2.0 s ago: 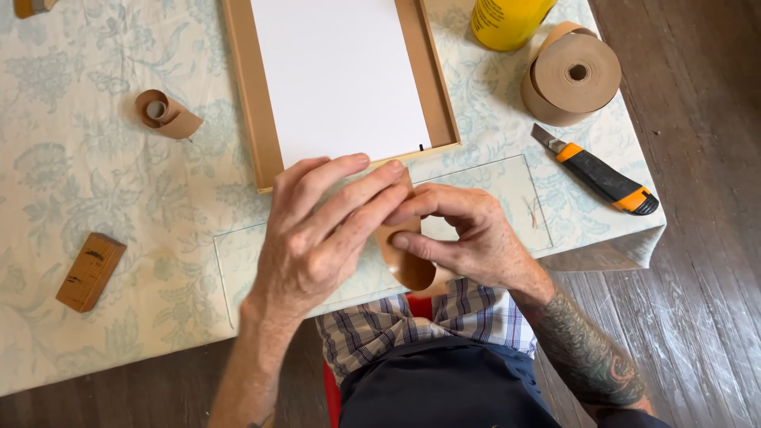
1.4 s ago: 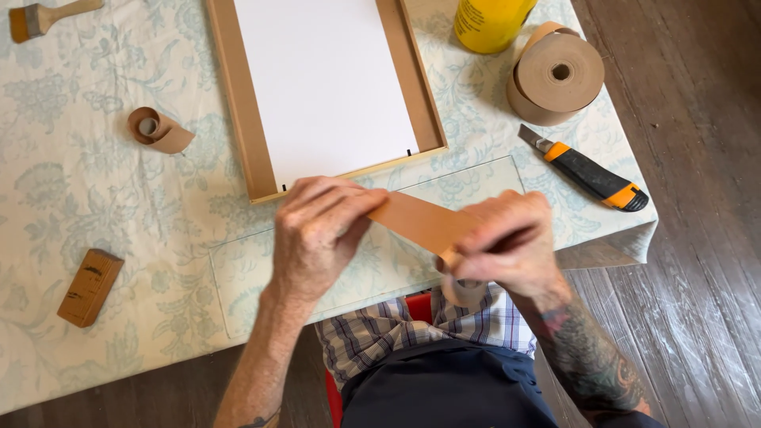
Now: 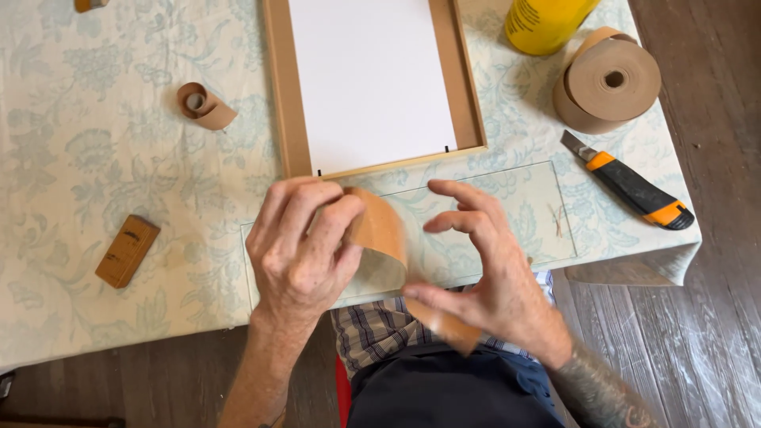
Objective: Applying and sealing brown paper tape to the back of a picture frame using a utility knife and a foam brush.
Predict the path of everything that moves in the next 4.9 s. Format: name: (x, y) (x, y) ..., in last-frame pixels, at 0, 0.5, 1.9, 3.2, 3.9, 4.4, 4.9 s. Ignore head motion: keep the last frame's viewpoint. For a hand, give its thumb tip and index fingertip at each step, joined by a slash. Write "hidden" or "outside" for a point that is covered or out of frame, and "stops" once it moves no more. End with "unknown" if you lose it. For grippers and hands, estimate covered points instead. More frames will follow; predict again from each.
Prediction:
brown paper tape strip: (386, 244) (412, 238) (462, 242) (393, 150) (430, 227) (414, 241) (417, 240)
left hand: (362, 198)/(361, 202) (416, 228)/(415, 214) (360, 181)/(364, 170) (287, 179)/(287, 181) (293, 239)/(291, 242) (276, 255)/(299, 250) (544, 104)/outside
right hand: (405, 297)/(431, 236) (441, 247)/(440, 244) (577, 314)/(586, 290) (468, 128)/(470, 136) (509, 235)/(498, 216) (546, 223)/(518, 223) outside

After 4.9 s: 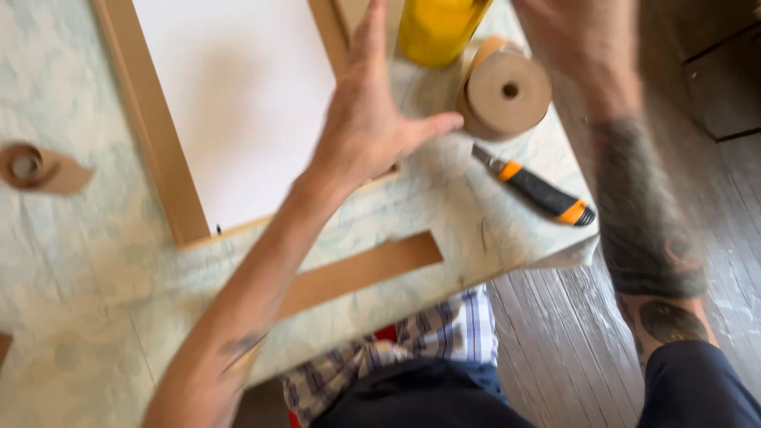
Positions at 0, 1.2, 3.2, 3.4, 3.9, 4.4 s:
brown paper tape strip: (351, 275) (351, 275) (351, 275) (320, 285) (351, 269) (357, 268)
foam brush with wooden handle: hidden outside (466, 201) (367, 271) (289, 311) (333, 292)
left hand: (458, 127)/(384, 4) (447, 75)/outside (284, 251)/(280, 236) (268, 307)/(265, 296) (259, 320)/(261, 317) (259, 318)/(261, 318)
right hand: outside outside (511, 144)/(486, 143) (384, 253)/(381, 247) (287, 308)/(285, 300) (331, 288)/(329, 280)

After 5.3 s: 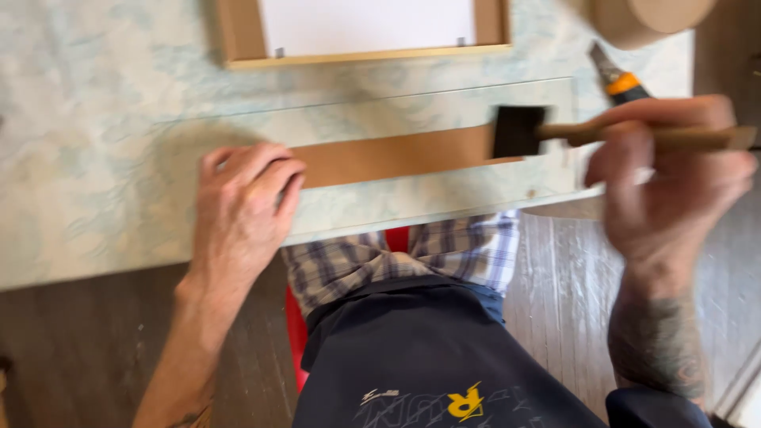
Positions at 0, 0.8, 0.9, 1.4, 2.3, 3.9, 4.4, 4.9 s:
brown paper tape strip: (386, 157) (391, 159) (389, 157) (383, 159) (305, 168) (497, 134) (379, 164) (384, 158)
foam brush with wooden handle: (601, 134) (627, 147) (621, 139) (499, 146) (297, 174) (201, 190) hidden hidden
left hand: (297, 182)/(299, 167) (298, 178)/(295, 173) (295, 178)/(290, 173) (283, 178)/(290, 169) (482, 213)/(434, 185) (466, 207)/(443, 218) (460, 209)/(429, 161) (423, 184)/(425, 148)
right hand: (598, 122)/(585, 121) (640, 132)/(631, 137) (618, 123)/(604, 128) (508, 145)/(507, 136) (281, 188)/(315, 168) (188, 206)/(222, 183) unknown

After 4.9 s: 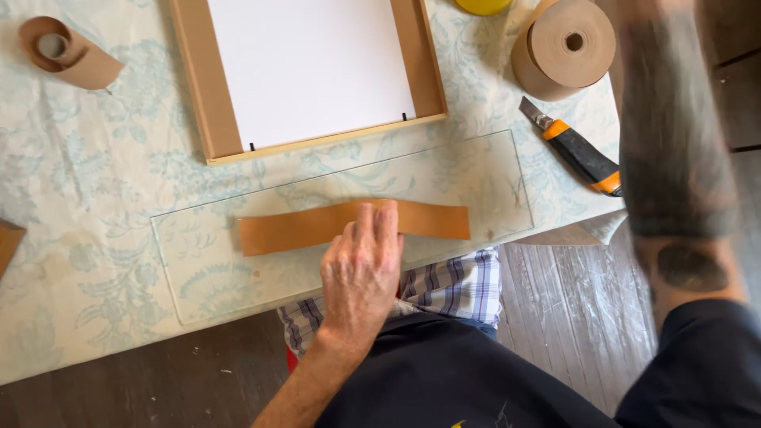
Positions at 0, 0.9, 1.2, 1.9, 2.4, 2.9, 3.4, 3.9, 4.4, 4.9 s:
brown paper tape strip: (353, 219) (340, 218) (347, 209) (343, 120) (329, 125) (331, 131) stops
left hand: (392, 237)/(386, 207) (356, 226)/(327, 209) (296, 237)/(244, 198) (218, 153)/(212, 109) (218, 144)/(219, 101) (206, 147)/(205, 103) stops

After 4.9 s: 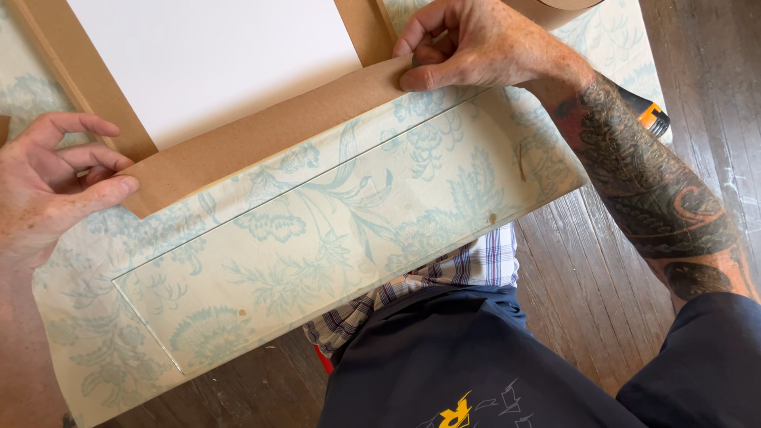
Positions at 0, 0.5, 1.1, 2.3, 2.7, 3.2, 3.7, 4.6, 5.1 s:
brown paper tape strip: (271, 133) (270, 129) (267, 131) (295, 116) (298, 114) (296, 115) (292, 115) (304, 114) (306, 113)
left hand: (132, 184)/(113, 133) (131, 183)/(112, 132) (124, 186)/(106, 135) (138, 193)/(104, 152) (141, 200)/(108, 149) (137, 211)/(105, 155) (133, 210)/(104, 145) (145, 210)/(110, 144) (165, 204)/(100, 153)
right hand: (402, 87)/(405, 69) (406, 82)/(406, 44) (408, 86)/(432, 42) (462, 59)/(478, 29) (468, 59)/(482, 25) (470, 59)/(486, 18) (468, 61)/(481, 22) (483, 57)/(495, 23) (485, 60)/(498, 21)

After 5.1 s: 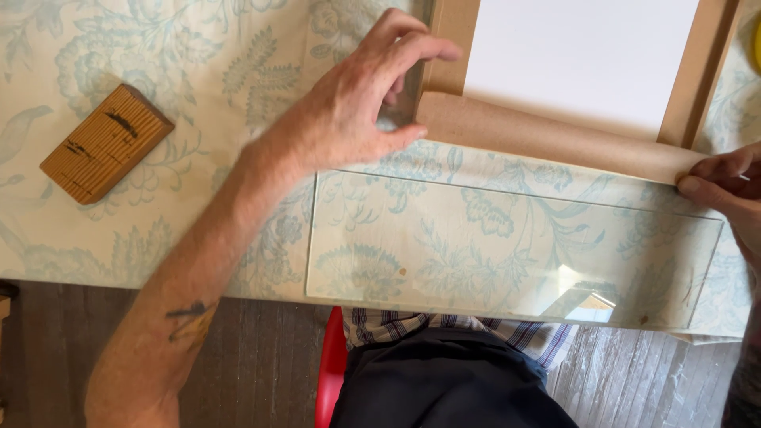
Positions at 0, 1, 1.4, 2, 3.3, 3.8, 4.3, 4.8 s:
brown paper tape strip: (559, 140) (561, 150) (557, 146) (556, 147) (574, 128) (571, 133) stops
left hand: (423, 137)/(450, 65) (399, 119)/(410, 136) (399, 114)/(409, 130) (420, 125)/(408, 147) (445, 120)/(451, 128) (450, 117)/(456, 134) (479, 142)/(489, 142) (517, 133)/(526, 151)
right hand: (688, 190)/(730, 172) (698, 195)/(714, 179) (691, 192)/(706, 181) (684, 191)/(713, 179) (472, 189)/(476, 164) (526, 204)/(538, 172) (598, 207)/(616, 197) (578, 166)/(575, 177)

